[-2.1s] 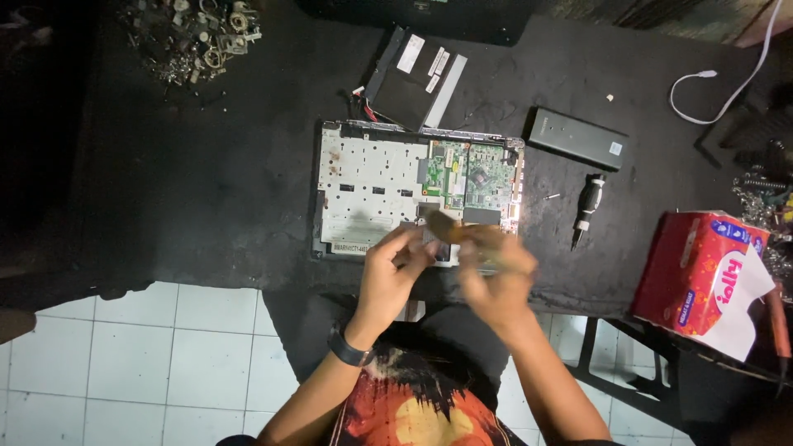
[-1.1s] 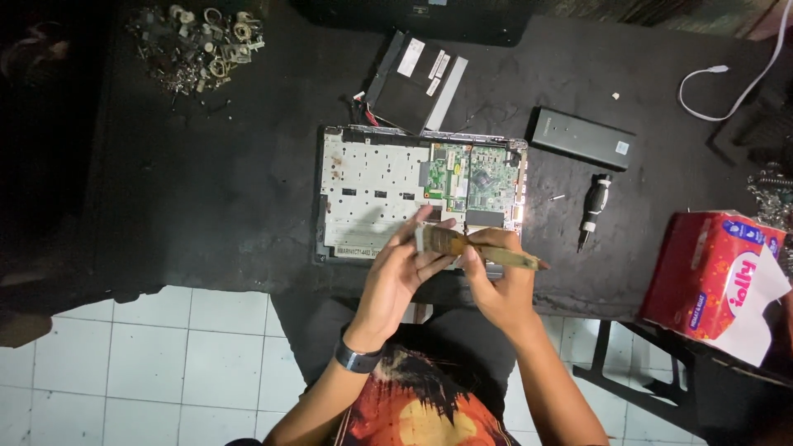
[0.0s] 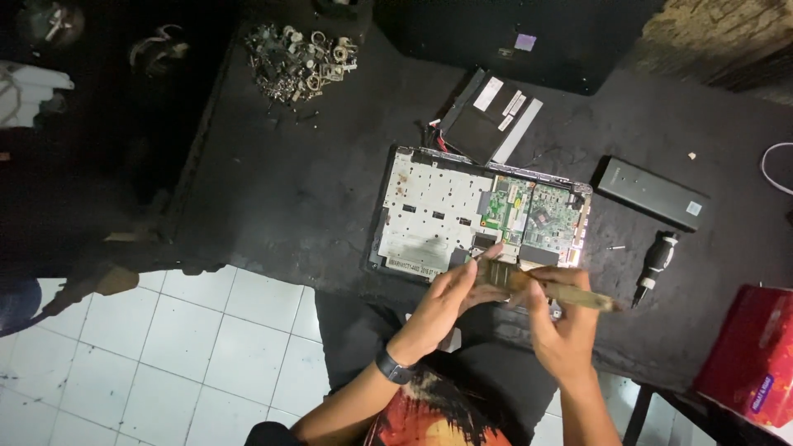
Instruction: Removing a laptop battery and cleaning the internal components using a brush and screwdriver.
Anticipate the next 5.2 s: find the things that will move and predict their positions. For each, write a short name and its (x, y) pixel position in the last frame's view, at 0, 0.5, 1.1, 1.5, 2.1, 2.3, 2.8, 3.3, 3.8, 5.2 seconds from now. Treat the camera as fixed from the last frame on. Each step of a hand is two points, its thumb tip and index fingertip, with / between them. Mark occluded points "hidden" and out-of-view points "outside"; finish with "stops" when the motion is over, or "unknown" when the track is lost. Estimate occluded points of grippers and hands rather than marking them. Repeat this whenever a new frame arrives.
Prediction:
wooden-handled paintbrush: (543, 287) (578, 275) (549, 286) (551, 290) (556, 296) (554, 297) (548, 295) (555, 299) (542, 306) (580, 284)
small silver heatsink: hidden hidden (476, 280) (472, 272) (467, 262) (467, 261) (468, 267) (479, 271) (476, 265) (466, 263)
left hand: (476, 267)/(503, 244) (479, 279)/(500, 248) (469, 270)/(501, 252) (473, 272)/(500, 261) (468, 267)/(462, 266) (472, 272)/(457, 268) (476, 275)/(466, 240) (475, 276)/(458, 279) (472, 274)/(464, 266) (458, 276)/(465, 248)
right hand: (534, 285)/(539, 280) (562, 270)/(569, 264) (549, 283)/(549, 285) (552, 286)/(550, 286) (555, 290)/(557, 293) (554, 289)/(556, 291) (545, 288)/(546, 290) (554, 294)/(558, 298) (539, 302)/(543, 302) (572, 275)/(580, 277)

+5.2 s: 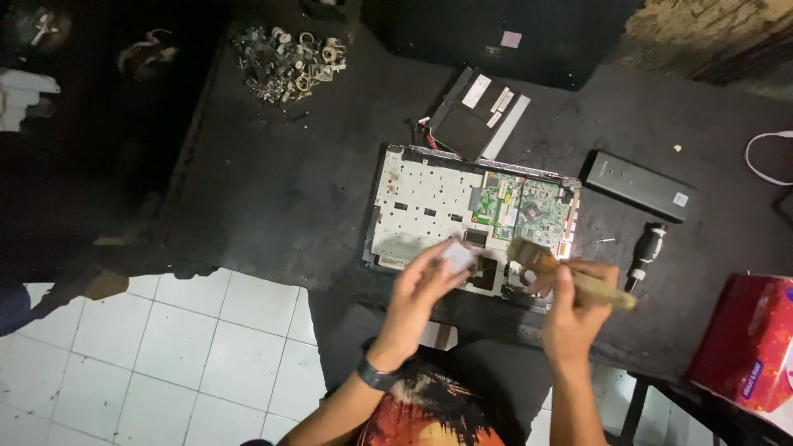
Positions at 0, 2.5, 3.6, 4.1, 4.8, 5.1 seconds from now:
wooden-handled paintbrush: (570, 275) (620, 293) (610, 259) stops
small silver heatsink: (457, 256) (362, 178) stops
black and white screwdriver: (644, 254) (644, 254) (656, 263) (610, 272) (597, 274) (588, 275)
left hand: (449, 270)/(456, 242) (398, 330)/(442, 284) (454, 224)/(460, 198) stops
right hand: (563, 267)/(570, 268) (624, 282)/(654, 255) (627, 273)/(716, 260) (590, 282)/(647, 280) (572, 271)/(630, 277) (569, 274)/(620, 270)

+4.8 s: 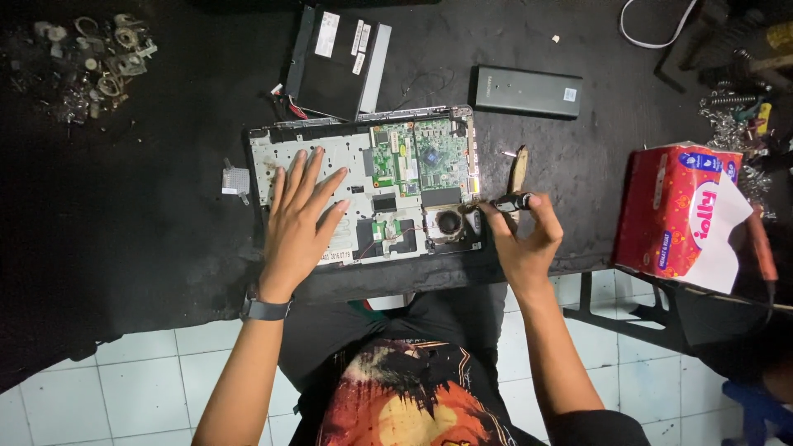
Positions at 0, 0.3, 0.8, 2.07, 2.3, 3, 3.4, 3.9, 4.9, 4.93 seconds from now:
black and white screwdriver: (508, 203) (500, 207) (501, 209) (508, 210) (512, 206) (511, 209) (510, 209) (505, 210) (543, 201) (549, 200)
left hand: (349, 203)/(347, 172) (348, 204)/(346, 172) (348, 204)/(345, 174) (348, 203)/(346, 174) (348, 203)/(345, 174) (344, 204)/(344, 172) (341, 207)/(340, 170) (343, 206)/(342, 174) (336, 195)/(338, 166) (332, 192)/(335, 164)
right hand: (486, 207)/(536, 200) (484, 211)/(525, 196) (483, 213)/(530, 200) (489, 207)/(541, 198) (490, 208)/(542, 198) (491, 213)/(542, 200) (486, 213)/(539, 205) (484, 210)/(535, 201) (509, 204)/(596, 188) (511, 203)/(605, 188)

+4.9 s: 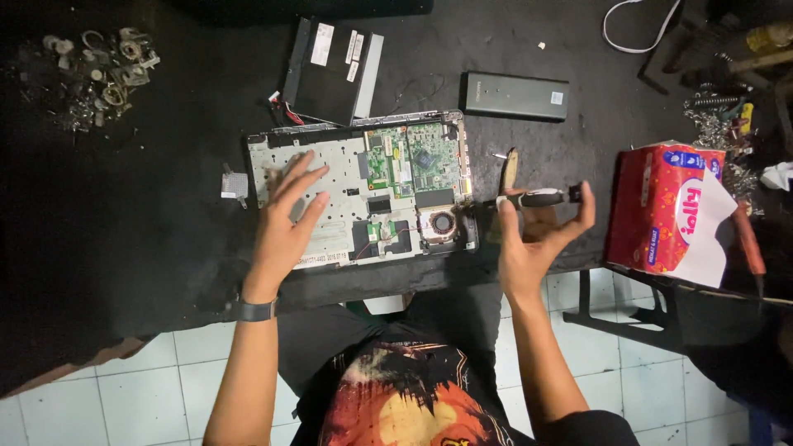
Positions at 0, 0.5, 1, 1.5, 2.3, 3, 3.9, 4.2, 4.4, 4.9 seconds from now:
black and white screwdriver: (535, 198) (528, 212) (545, 222) (548, 238) (364, 215) (292, 248) (337, 223) (359, 238) (358, 239) (353, 241)
left hand: (327, 195)/(329, 169) (456, 226)/(453, 212) (489, 128)/(491, 122) (481, 103)/(477, 95) (305, 264)/(298, 205) (288, 295)/(258, 207) (297, 284)/(274, 236) (311, 272)/(306, 236) (309, 268)/(308, 232) (309, 263)/(311, 231)
right hand: (501, 203)/(588, 185) (494, 217)/(588, 205) (518, 231)/(595, 225) (521, 244)/(598, 234) (346, 229)/(395, 180) (294, 260)/(298, 222) (329, 237)/(348, 189) (358, 253)/(370, 214) (356, 252)/(369, 212) (349, 252)/(360, 215)

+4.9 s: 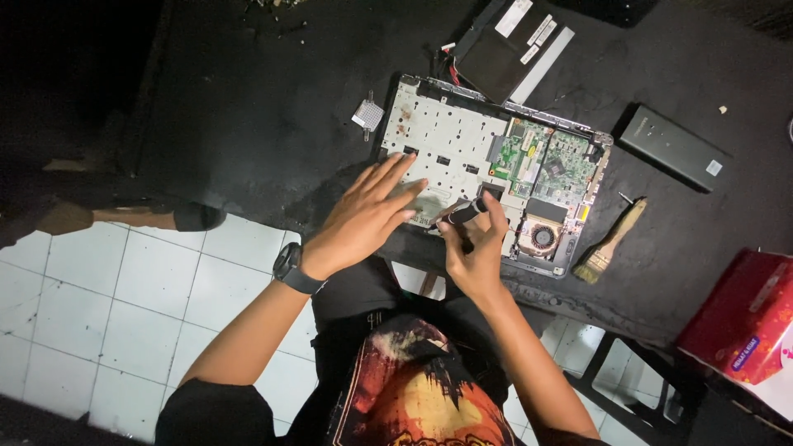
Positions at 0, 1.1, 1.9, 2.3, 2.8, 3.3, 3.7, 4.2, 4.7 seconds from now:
black and white screwdriver: (460, 213) (429, 240) (442, 243) (428, 243) (423, 251) (435, 242) (450, 243) (446, 237) (442, 238)
left hand: (412, 214)/(427, 187) (440, 192)/(451, 152) (424, 173)/(436, 141) outside outside outside (432, 135)/(444, 117) (448, 182)/(462, 164) (445, 181)/(458, 171)
right hand: (447, 222)/(483, 192) (427, 244)/(419, 240) (427, 241)/(456, 228) (425, 255)/(424, 239) (417, 266)/(433, 243) (426, 251)/(445, 244) (434, 239)/(440, 233) (428, 238)/(440, 233) (422, 240)/(437, 236)

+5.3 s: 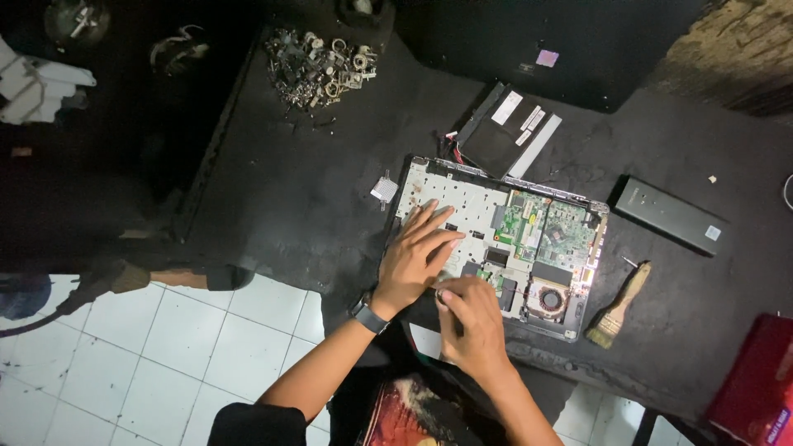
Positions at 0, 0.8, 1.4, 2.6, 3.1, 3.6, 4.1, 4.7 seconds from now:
black and white screwdriver: (444, 296) (520, 277) (619, 335) (549, 398) (552, 395) (550, 399) stops
left hand: (453, 246)/(465, 238) (437, 232)/(443, 225) (548, 315)/(548, 315) (676, 213)/(688, 205) (518, 221)/(524, 214) (403, 241)/(403, 221) (400, 238)/(396, 221) (400, 247)/(400, 229)
right hand: (440, 299)/(445, 291) (496, 283)/(563, 265) (587, 329)/(672, 346) (532, 395)/(574, 391) (536, 390)/(580, 388) (538, 392)/(582, 393) (533, 388)/(577, 391) (530, 393)/(573, 391)

